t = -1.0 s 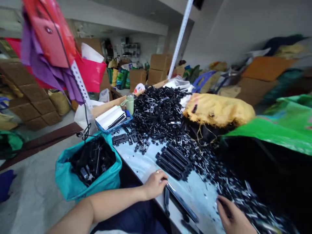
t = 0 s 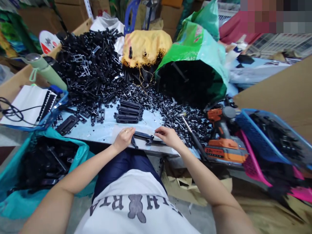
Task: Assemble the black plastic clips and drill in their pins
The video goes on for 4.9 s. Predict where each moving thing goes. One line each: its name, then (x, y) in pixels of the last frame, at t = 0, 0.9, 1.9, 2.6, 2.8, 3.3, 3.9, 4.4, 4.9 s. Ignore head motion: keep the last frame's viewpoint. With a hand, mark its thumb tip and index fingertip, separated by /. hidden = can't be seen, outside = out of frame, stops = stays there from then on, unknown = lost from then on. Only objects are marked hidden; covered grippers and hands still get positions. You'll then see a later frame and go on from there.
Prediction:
black plastic clip body: (143, 136) (145, 137) (143, 140) (140, 139) (133, 141) (133, 140) (148, 153) (141, 139) (128, 125)
flat black plastic clip base: (157, 142) (157, 142) (157, 142) (157, 142) (157, 142) (157, 142) (156, 156) (146, 141) hidden
black plastic clip lever: (134, 142) (133, 133) (131, 137) hidden hidden hidden hidden hidden hidden
left hand: (132, 133)/(137, 130) (151, 146)/(151, 137) (151, 147)/(150, 138) (141, 146)/(139, 144) (133, 146)/(130, 149) (134, 146)/(131, 148) (144, 152)/(139, 153) (140, 150)/(141, 136) (123, 132)/(126, 126)
right hand: (155, 134)/(154, 133) (155, 146)/(152, 137) (155, 147)/(151, 139) (147, 145)/(144, 136) (131, 144)/(126, 136) (130, 143)/(126, 136) (161, 158)/(162, 158) (145, 118)/(141, 112) (137, 83)/(137, 80)

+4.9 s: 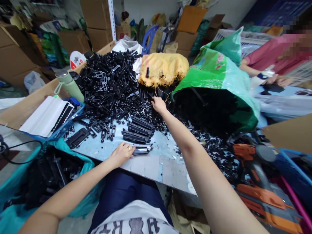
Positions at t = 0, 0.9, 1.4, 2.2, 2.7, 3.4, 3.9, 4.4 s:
black plastic clip body: hidden (179, 127) (159, 156) (161, 159) (156, 159) (148, 156) hidden hidden
black plastic clip lever: hidden (147, 165) (144, 156) (143, 158) (150, 159) (145, 157) hidden hidden
left hand: (133, 155)/(136, 148) (138, 145)/(136, 144) (144, 161)/(143, 151) (142, 161)/(144, 154) (150, 164)/(152, 154) (144, 160)/(144, 151) unknown
right hand: (152, 102)/(152, 99) (175, 132)/(176, 127) (160, 160)/(158, 150) (161, 159)/(161, 148) (159, 164)/(153, 151) (154, 165)/(151, 150) unknown

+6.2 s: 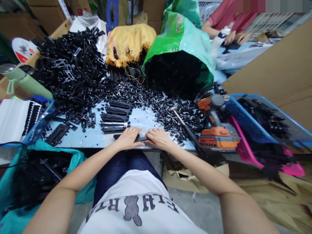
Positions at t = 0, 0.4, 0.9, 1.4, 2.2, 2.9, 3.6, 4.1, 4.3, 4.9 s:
orange and grey cordless drill: (214, 117) (214, 117) (214, 117) (214, 117) (214, 117) (214, 117) (214, 117) (214, 117) (208, 116) (116, 90)
black plastic clip body: (133, 138) (131, 136) (129, 136) (129, 137) (129, 137) (134, 137) (126, 147) (114, 141) hidden hidden
black plastic clip lever: (117, 136) (118, 139) (120, 143) (120, 144) (120, 144) hidden hidden hidden hidden hidden
flat black plastic clip base: hidden (143, 140) (143, 140) (143, 140) (143, 140) (140, 138) (120, 153) hidden hidden hidden
left hand: (143, 139)/(142, 129) (144, 107)/(145, 108) (114, 133)/(116, 133) (111, 134)/(115, 137) (113, 136)/(116, 138) (133, 143)/(133, 134) (125, 164)/(126, 141) (128, 113)/(123, 105) (130, 114)/(125, 106) (134, 118)/(127, 107)
right hand: (145, 142)/(148, 138) (149, 119)/(148, 116) (145, 123)/(143, 121) (142, 135)/(140, 133) (139, 139)/(135, 137) (143, 143)/(146, 135) (142, 136)/(145, 124) (200, 113)/(204, 118) (194, 112)/(200, 114) (118, 97)/(120, 95)

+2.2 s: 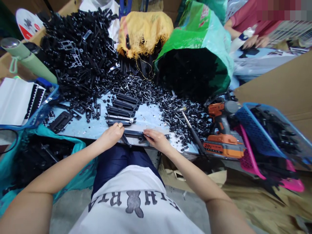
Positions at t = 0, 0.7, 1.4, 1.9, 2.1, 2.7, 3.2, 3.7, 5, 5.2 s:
orange and grey cordless drill: (224, 124) (224, 124) (224, 124) (224, 124) (220, 122) (131, 83) (125, 80) (121, 88) (115, 110) (114, 114)
black plastic clip body: (133, 133) (138, 134) (130, 145) (115, 135) stops
flat black plastic clip base: (156, 138) (149, 137) (136, 154) hidden hidden hidden hidden hidden hidden hidden
left hand: (119, 131)/(122, 133) (138, 140)/(138, 131) (131, 162)/(133, 138) (136, 109)/(130, 99) (137, 110)/(133, 101) (141, 114)/(135, 102) (141, 115)/(135, 102) (138, 121)/(133, 109) (133, 128)/(129, 115) (132, 127)/(129, 115)
right hand: (145, 137)/(141, 134) (148, 141)/(151, 133) (151, 135)/(155, 123) (210, 118)/(214, 123) (205, 116)/(210, 118) (128, 91)/(130, 89) (124, 93)/(126, 91) (117, 101)/(120, 96) unknown

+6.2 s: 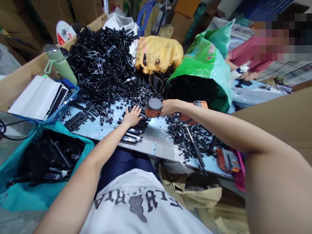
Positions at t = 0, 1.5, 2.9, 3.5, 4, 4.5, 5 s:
orange and grey cordless drill: (173, 109) (163, 130) hidden (222, 142) stops
batch of black plastic clips: (134, 127) (134, 127) (134, 127) (132, 126) (125, 149) (55, 159) (55, 155)
teal bag of black parts: (46, 162) (46, 162) (46, 162) (46, 162) (46, 162) (46, 162) (55, 173)
left hand: (142, 117)/(142, 109) (137, 145)/(139, 132) (119, 137)/(118, 134) (121, 149)/(119, 148) (117, 153)/(115, 149) (40, 154)/(38, 151) (15, 176)/(2, 182)
right hand: (162, 117)/(165, 117) (152, 140)/(152, 137) unknown

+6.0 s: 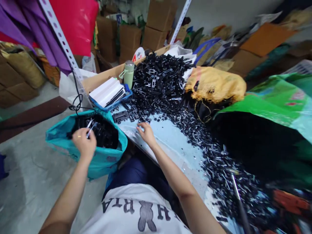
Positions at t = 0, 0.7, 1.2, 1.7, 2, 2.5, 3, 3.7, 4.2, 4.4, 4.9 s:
yellow woven sack: (215, 84) (215, 84) (219, 85) (218, 79) (219, 80) (221, 81) (220, 86) stops
black plastic clip body: hidden hidden hidden hidden hidden hidden (200, 114) (184, 150) (182, 164) (182, 157) (193, 162)
black plastic clip lever: hidden hidden hidden hidden hidden hidden hidden (171, 144) (169, 150) (175, 153) (187, 159)
left hand: (92, 131)/(90, 127) (167, 127)/(158, 118) (157, 146)/(159, 141) (162, 147)/(161, 139) (162, 148)/(162, 139) (161, 148)/(161, 141) (160, 141)/(160, 136) (173, 146)/(172, 144) (170, 151)/(170, 147) (175, 156)/(175, 151) (187, 163)/(189, 156)
right hand: (136, 129)/(135, 127) (180, 134)/(179, 132) (242, 94)/(248, 91) (248, 79)/(242, 83) (250, 71)/(247, 74) (220, 96)/(222, 97) (204, 119)/(204, 115) (184, 154)/(181, 148) (185, 171)/(180, 164) (179, 159)/(182, 151) (194, 168)/(192, 155)

